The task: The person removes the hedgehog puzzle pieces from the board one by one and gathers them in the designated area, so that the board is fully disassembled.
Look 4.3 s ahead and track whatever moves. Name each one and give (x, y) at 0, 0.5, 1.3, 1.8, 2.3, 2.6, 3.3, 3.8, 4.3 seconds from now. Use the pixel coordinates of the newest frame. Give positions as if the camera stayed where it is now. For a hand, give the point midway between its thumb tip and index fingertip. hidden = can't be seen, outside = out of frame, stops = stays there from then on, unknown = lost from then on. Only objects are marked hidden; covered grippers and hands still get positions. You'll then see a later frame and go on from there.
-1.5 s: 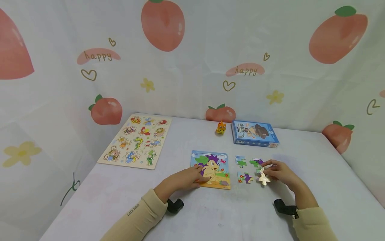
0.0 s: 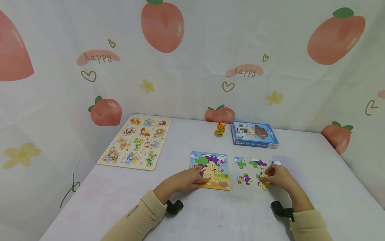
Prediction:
hedgehog nose and flower puzzle piece: (221, 171) (221, 171) (221, 171) (221, 171) (220, 171) (219, 169) (225, 166) (241, 165) (257, 168)
right hand: (262, 179) (262, 179) (241, 167) (221, 166) (221, 168) (221, 168) (228, 163) (244, 163) (260, 166)

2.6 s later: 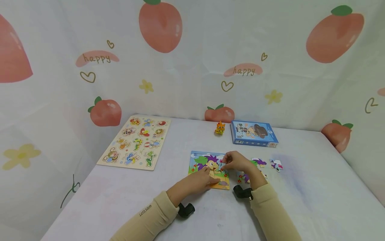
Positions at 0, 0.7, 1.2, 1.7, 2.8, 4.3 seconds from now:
hedgehog nose and flower puzzle piece: (219, 169) (224, 165) (240, 164) (257, 167) (281, 177) (279, 180)
right hand: (221, 167) (228, 163) (244, 162) (259, 165) (285, 176) (283, 180)

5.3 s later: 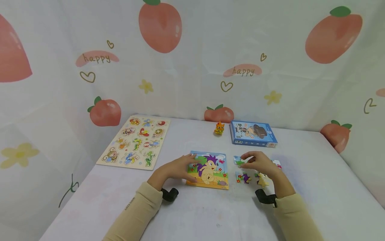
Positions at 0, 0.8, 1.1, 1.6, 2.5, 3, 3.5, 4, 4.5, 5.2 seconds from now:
red apple corner puzzle piece: (194, 181) (194, 181) (194, 181) (194, 178) (197, 176) (214, 176) (231, 182) (242, 189) (246, 196) (245, 198)
right hand: (239, 164) (199, 168) (195, 170) (194, 174) (198, 168) (215, 169) (231, 175) (241, 182) (243, 190) (244, 198)

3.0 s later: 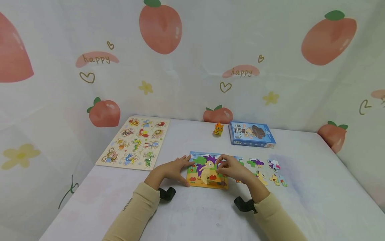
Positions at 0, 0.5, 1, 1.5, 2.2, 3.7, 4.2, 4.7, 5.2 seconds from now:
red apple corner puzzle piece: (214, 176) (230, 182) (241, 188) (245, 196) stops
right hand: (215, 169) (230, 175) (240, 182) (243, 189) (243, 197) (223, 174) (211, 171) (209, 179) (210, 177)

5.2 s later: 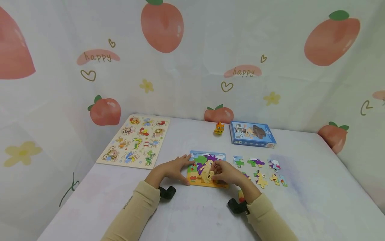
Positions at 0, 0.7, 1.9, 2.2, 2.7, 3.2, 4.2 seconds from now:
hedgehog feet puzzle piece: (208, 178) (223, 178) (262, 194) (266, 198) stops
right hand: (210, 176) (228, 175) (265, 192) (269, 195) (269, 198) (268, 202) (247, 178)

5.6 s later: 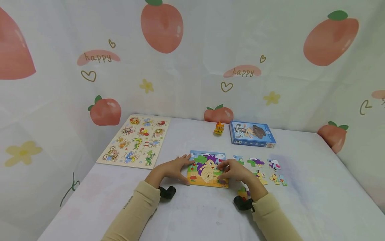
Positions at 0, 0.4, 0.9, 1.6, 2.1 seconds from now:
gray rock corner puzzle piece: (221, 181) (221, 180) (221, 179) (253, 179) (275, 186)
right hand: (216, 175) (217, 176) (219, 173) (250, 174) (272, 181)

